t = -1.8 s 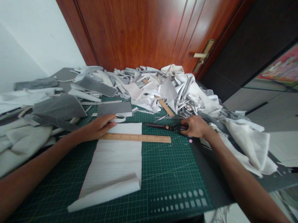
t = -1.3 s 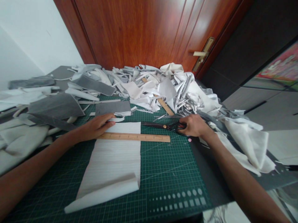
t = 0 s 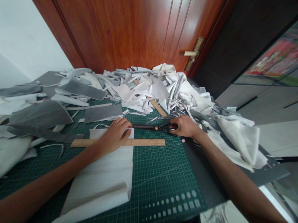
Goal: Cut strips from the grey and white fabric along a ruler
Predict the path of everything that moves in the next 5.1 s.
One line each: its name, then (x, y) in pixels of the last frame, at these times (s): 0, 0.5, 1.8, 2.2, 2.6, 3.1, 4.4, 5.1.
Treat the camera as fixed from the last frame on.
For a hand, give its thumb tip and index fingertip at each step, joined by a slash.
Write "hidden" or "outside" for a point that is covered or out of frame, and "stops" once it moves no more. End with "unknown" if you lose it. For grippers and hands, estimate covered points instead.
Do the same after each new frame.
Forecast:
black tailor scissors: (157, 128) (159, 129) (154, 130) (154, 130) (153, 131) (152, 133) stops
left hand: (132, 128)/(132, 130) (132, 126)/(130, 130) (132, 131)/(131, 132) (132, 131)/(129, 134) (131, 133)/(127, 135) (132, 136)/(128, 140) (131, 138)/(129, 142) (132, 137)/(129, 142)
right hand: (171, 129)/(175, 130) (172, 129)/(176, 130) (167, 126)/(168, 125) (166, 125)/(168, 125) (165, 125)/(168, 125) (164, 125)/(168, 126) stops

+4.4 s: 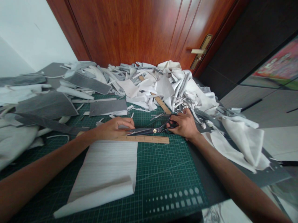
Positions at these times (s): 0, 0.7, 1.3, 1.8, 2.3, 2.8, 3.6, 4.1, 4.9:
left hand: (135, 133)/(133, 137) (137, 132)/(133, 137) (135, 132)/(133, 136) (135, 131)/(132, 135) (134, 131)/(132, 136) (134, 131)/(133, 135) (134, 131)/(133, 134) (133, 131)/(132, 132) (133, 129)/(129, 132)

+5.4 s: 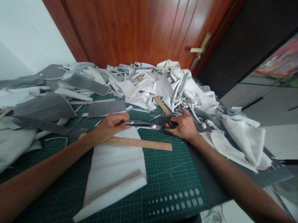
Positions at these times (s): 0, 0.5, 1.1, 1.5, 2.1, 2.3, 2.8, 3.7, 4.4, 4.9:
black tailor scissors: (155, 126) (158, 126) (157, 118) (157, 118) (159, 116) (161, 115) (162, 114) (160, 115) (160, 116) (163, 115)
white fabric sheet with curled end: (116, 166) (117, 166) (117, 165) (117, 166) (118, 164) (117, 164) (115, 160) (116, 158) (117, 159) (118, 161)
thin white fabric strip: hidden hidden (98, 122) (98, 122) (98, 122) (98, 122) (98, 122) (92, 127) (92, 127) (72, 111)
left hand: (132, 127)/(128, 129) (133, 126)/(128, 128) (134, 125)/(130, 126) (133, 121)/(130, 125) (130, 121)/(132, 121) (131, 124)/(134, 120) (132, 123)/(131, 121) (95, 128)/(102, 125) (94, 126)/(101, 126) (49, 113)/(48, 106)
right hand: (166, 125)/(173, 127) (168, 127)/(173, 127) (168, 122)/(174, 124) (168, 123)/(174, 124) (171, 121)/(176, 123) (173, 120)/(178, 121) (175, 119)/(180, 120) (172, 121)/(174, 116) (172, 121)/(174, 118) (173, 121)/(176, 119)

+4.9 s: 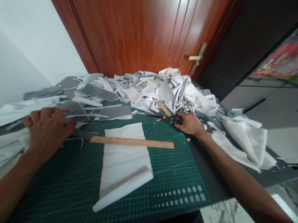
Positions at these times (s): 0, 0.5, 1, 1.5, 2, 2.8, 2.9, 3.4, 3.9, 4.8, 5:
black tailor scissors: (165, 118) (164, 118) (165, 120) (172, 128) (168, 130) (162, 132) (161, 133) (159, 132) stops
white fabric sheet with curled end: (125, 161) (126, 161) (126, 171) (126, 173) (127, 173) (126, 174) (126, 174) (126, 173) stops
wooden ruler: (132, 142) (134, 143) (138, 151) (139, 151) (138, 147) stops
left hand: (69, 117)/(67, 112) (121, 141)/(126, 129) (127, 145)/(135, 135) (143, 130)/(142, 133) (145, 129)/(144, 132) (147, 129)/(145, 132) stops
right hand: (175, 123)/(178, 121) (174, 124)/(177, 122) (176, 126)/(178, 123) (183, 132)/(188, 131) unknown

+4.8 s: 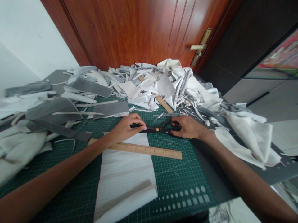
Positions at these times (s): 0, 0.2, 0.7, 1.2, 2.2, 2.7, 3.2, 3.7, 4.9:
left hand: (147, 127)/(146, 129) (147, 127)/(144, 130) (145, 124)/(143, 128) (140, 122)/(140, 127) (142, 133)/(142, 129) (142, 133)/(142, 128) stops
right hand: (171, 132)/(175, 128) (171, 132)/(174, 128) (171, 132)/(174, 128) (171, 132)/(174, 128) (170, 129)/(170, 122) stops

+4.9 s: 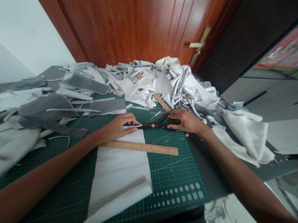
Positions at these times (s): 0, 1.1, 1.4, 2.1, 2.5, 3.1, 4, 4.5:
left hand: (139, 129)/(138, 127) (127, 127)/(124, 129) (126, 128)/(124, 129) (125, 125)/(123, 128) (125, 126)/(123, 128) (125, 126)/(123, 130) (129, 123)/(127, 126) (130, 124)/(127, 128)
right hand: (167, 127)/(165, 120) (168, 126)/(169, 120) (168, 126)/(169, 120) (168, 127)/(167, 121) (169, 127)/(167, 121) (169, 126)/(168, 122) (168, 127)/(172, 123) (169, 128)/(172, 123)

